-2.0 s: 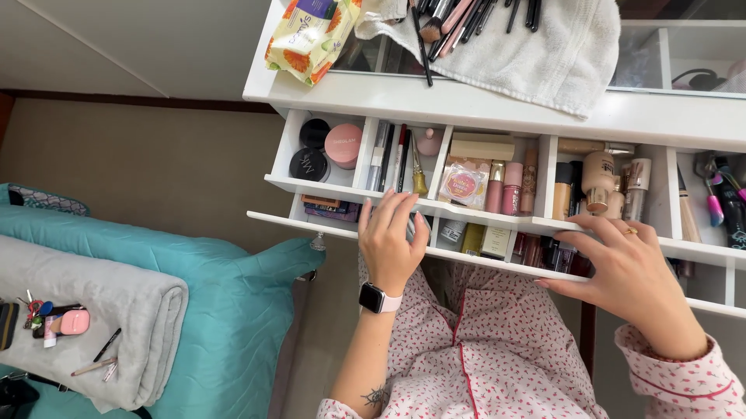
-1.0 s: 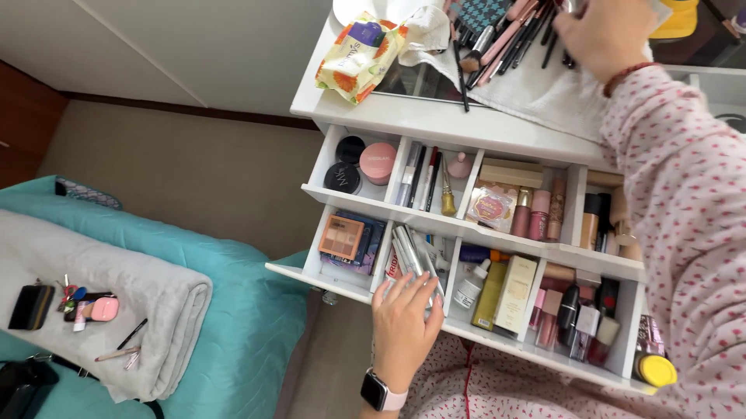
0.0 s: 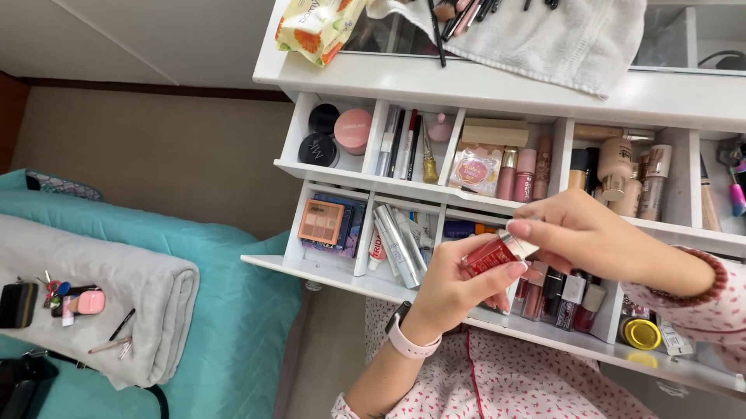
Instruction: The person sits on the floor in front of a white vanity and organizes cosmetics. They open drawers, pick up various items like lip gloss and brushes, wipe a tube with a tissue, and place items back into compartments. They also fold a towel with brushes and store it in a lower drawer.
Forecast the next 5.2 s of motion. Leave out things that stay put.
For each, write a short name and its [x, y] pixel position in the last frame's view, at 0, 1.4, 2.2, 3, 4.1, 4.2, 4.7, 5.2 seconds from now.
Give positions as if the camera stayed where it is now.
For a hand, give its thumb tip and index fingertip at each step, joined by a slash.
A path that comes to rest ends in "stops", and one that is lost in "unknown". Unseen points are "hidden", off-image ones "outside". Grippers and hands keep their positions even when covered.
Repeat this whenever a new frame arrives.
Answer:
red lip tint with silver cap: [499, 250] [550, 275] [524, 277] stops
burgundy lip gloss with square white cap: [570, 299] [570, 299] [570, 299] [575, 290] [618, 207] [648, 126] outside [625, 40]
white hand towel: [554, 41] [554, 41] [554, 41] [554, 41] [554, 41] [554, 41] outside outside
left hand: [515, 270]/[522, 262] [528, 370]/[524, 344] [432, 301]/[438, 288] [452, 306]/[456, 290] [583, 244]/[559, 177] [607, 186]/[582, 113] [572, 53]/outside [577, 79]/outside
right hand: [515, 225]/[531, 261] [574, 292]/[557, 265] [544, 279]/[542, 271] [650, 384]/[636, 347] [566, 261]/[544, 221] [613, 167]/[581, 144] [569, 23]/[605, 20] [610, 79]/[658, 89]

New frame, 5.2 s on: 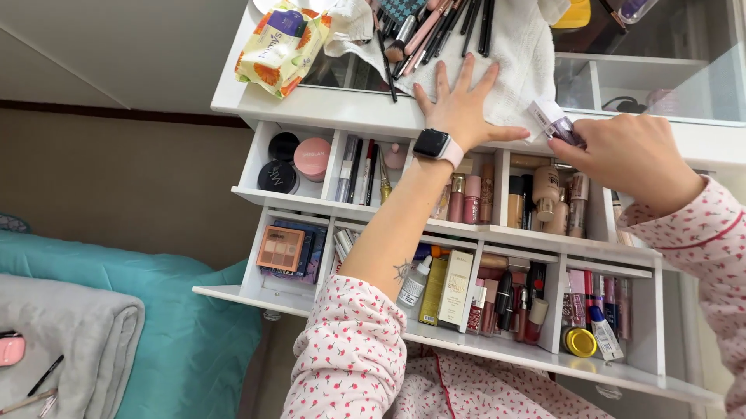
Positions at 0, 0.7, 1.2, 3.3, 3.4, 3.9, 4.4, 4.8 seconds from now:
burgundy lip gloss with square white cap: [557, 123] [515, 96] [525, 118] hidden hidden hidden hidden [335, 288]
white tissue wipe: hidden hidden hidden outside outside outside [69, 401] outside
left hand: [527, 142]/[493, 64] [492, 148]/[470, 60] [497, 165]/[469, 65] unknown
right hand: [554, 144]/[594, 154] [522, 109]/[532, 85] [543, 133]/[541, 115] unknown

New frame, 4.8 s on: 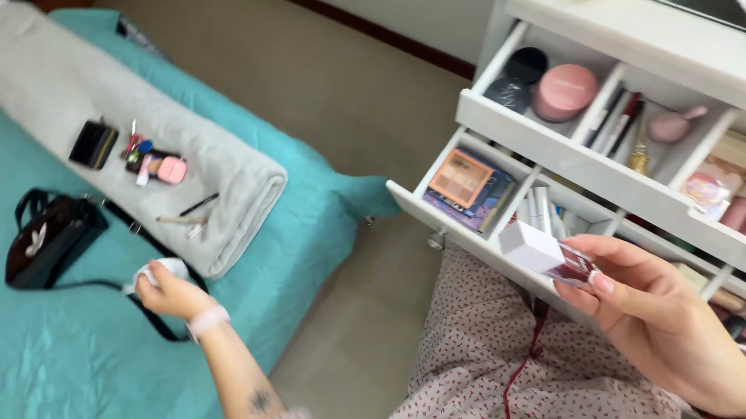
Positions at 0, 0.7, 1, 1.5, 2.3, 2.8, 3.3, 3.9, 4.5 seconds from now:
burgundy lip gloss with square white cap: [550, 256] [622, 244] [664, 244] [649, 223] [640, 246] [647, 274] [668, 265] [642, 274] [621, 248]
white tissue wipe: [157, 275] [684, 218] [743, 232] [710, 221] [702, 234] [706, 290] [695, 275] [671, 253] [645, 241]
left hand: [154, 266]/[167, 270] [645, 277]/[607, 238] [675, 276]/[633, 193] [651, 250]/[652, 233] [654, 258]/[661, 228] [700, 290]/[717, 271] [698, 262]/[725, 254] [676, 250]/[711, 237] [663, 243]/[680, 251]
right hand: [596, 272]/[567, 246] [653, 295]/[666, 257] [665, 291]/[709, 265] [672, 261]/[712, 242] [665, 283]/[685, 258] [676, 282]/[625, 278] [639, 308]/[640, 278] [608, 319]/[636, 298] [607, 290]/[646, 265]

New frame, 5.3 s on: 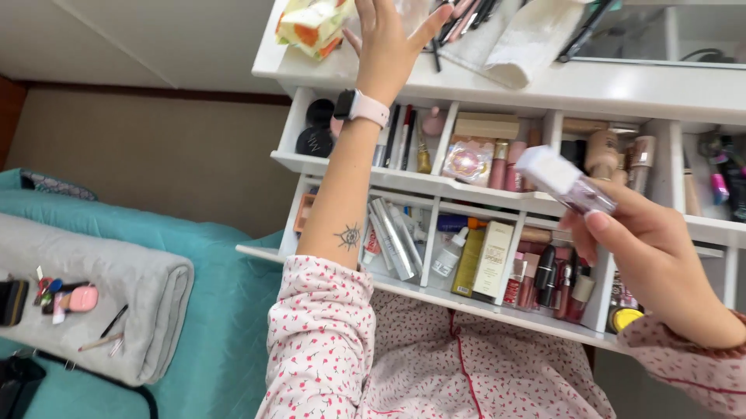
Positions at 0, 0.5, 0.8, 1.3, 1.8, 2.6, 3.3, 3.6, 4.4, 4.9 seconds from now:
burgundy lip gloss with square white cap: [567, 184] [597, 113] [579, 11] outside outside hidden hidden hidden hidden hidden
white tissue wipe: [402, 17] [391, 5] stops
white hand towel: [519, 41] [556, 29] [551, 12] [514, 15] [522, 9] outside outside outside outside outside
left hand: [433, 12]/outside [554, 40]/[523, 38] [532, 13]/[550, 23] [483, 12]/[509, 7] [511, 24]/[525, 10] outside outside [552, 1]/outside [564, 5]/outside outside
right hand: [595, 219]/[568, 207] [614, 145]/[608, 137] [597, 38]/[569, 53] [553, 7]/[554, 20] [538, 29]/[560, 22] outside outside outside outside outside

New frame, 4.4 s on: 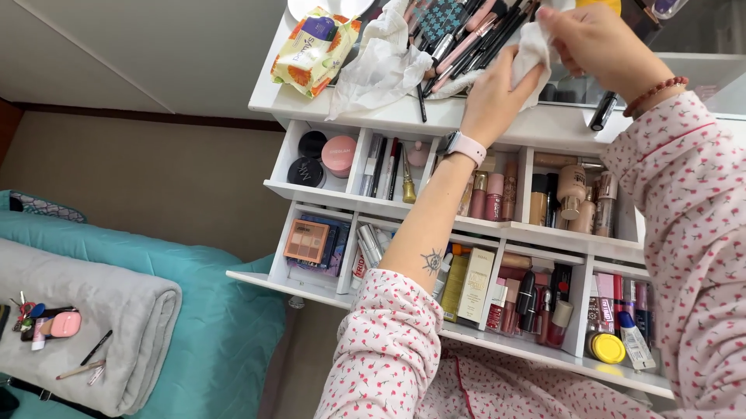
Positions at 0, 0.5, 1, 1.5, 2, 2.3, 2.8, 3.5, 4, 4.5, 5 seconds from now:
burgundy lip gloss with square white cap: hidden hidden [676, 33] [541, 268] [571, 326] [618, 356] [583, 360] [576, 371] [594, 362] [613, 386] [611, 383]
white hand towel: [527, 58] [528, 56] [544, 63] [519, 125] hidden hidden hidden hidden hidden hidden hidden
left hand: [540, 70]/[520, 50] [535, 62]/[519, 61] [570, 100]/[547, 32] [539, 294]/[548, 270] [480, 333]/[494, 283] [467, 350]/[476, 326] [463, 340]/[469, 328] [464, 344]/[468, 323] stops
right hand: [548, 20]/[560, 53] [531, 27]/[545, 45] outside [548, 290]/[548, 245] [577, 336]/[582, 314] [628, 364]/[626, 339] [596, 370]/[588, 350] [572, 377]/[569, 369] [606, 380]/[596, 359] [614, 400]/[623, 383] [607, 395]/[580, 357]

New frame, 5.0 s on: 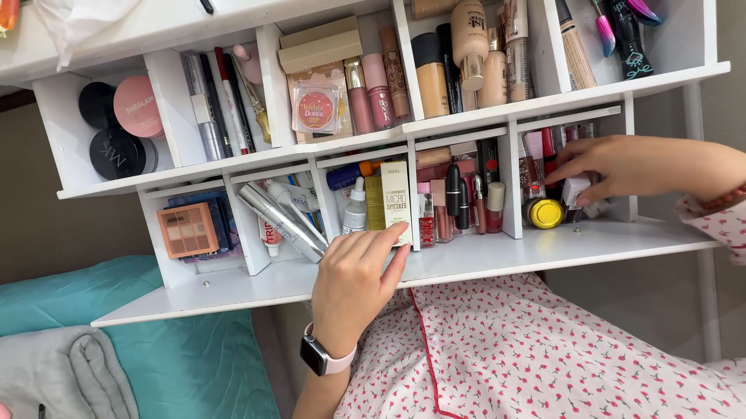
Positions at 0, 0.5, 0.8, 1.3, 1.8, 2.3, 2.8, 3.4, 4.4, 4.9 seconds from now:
white divided drawer with eyeshadow palettes and lipsticks: [394, 214] [394, 214] [394, 214] [394, 214] [394, 214] [394, 214] [394, 214] [394, 214] [389, 216] [388, 185]
burgundy lip gloss with square white cap: [575, 197] [579, 191] [573, 196] [584, 214] [584, 214] [584, 211] [589, 213] [583, 201] [572, 189] [572, 189]
small white tube with blue cap: hidden hidden hidden [592, 197] [574, 193] [571, 186] stops
left hand: [405, 248]/[400, 225] [404, 249]/[398, 224] [405, 249]/[398, 224] [403, 248]/[397, 223] [403, 249]/[397, 224] [403, 249]/[397, 224] [404, 249]/[398, 226] [404, 249]/[397, 226] [401, 250]/[399, 231] [379, 185]/[371, 163]
right hand: [574, 209]/[540, 183] [589, 190]/[571, 164] [591, 204]/[565, 177] [604, 211]/[567, 189] [572, 192]/[563, 169] [587, 221]/[587, 195] [584, 218]/[600, 196] [585, 184]/[599, 184] [609, 184]/[605, 145] outside

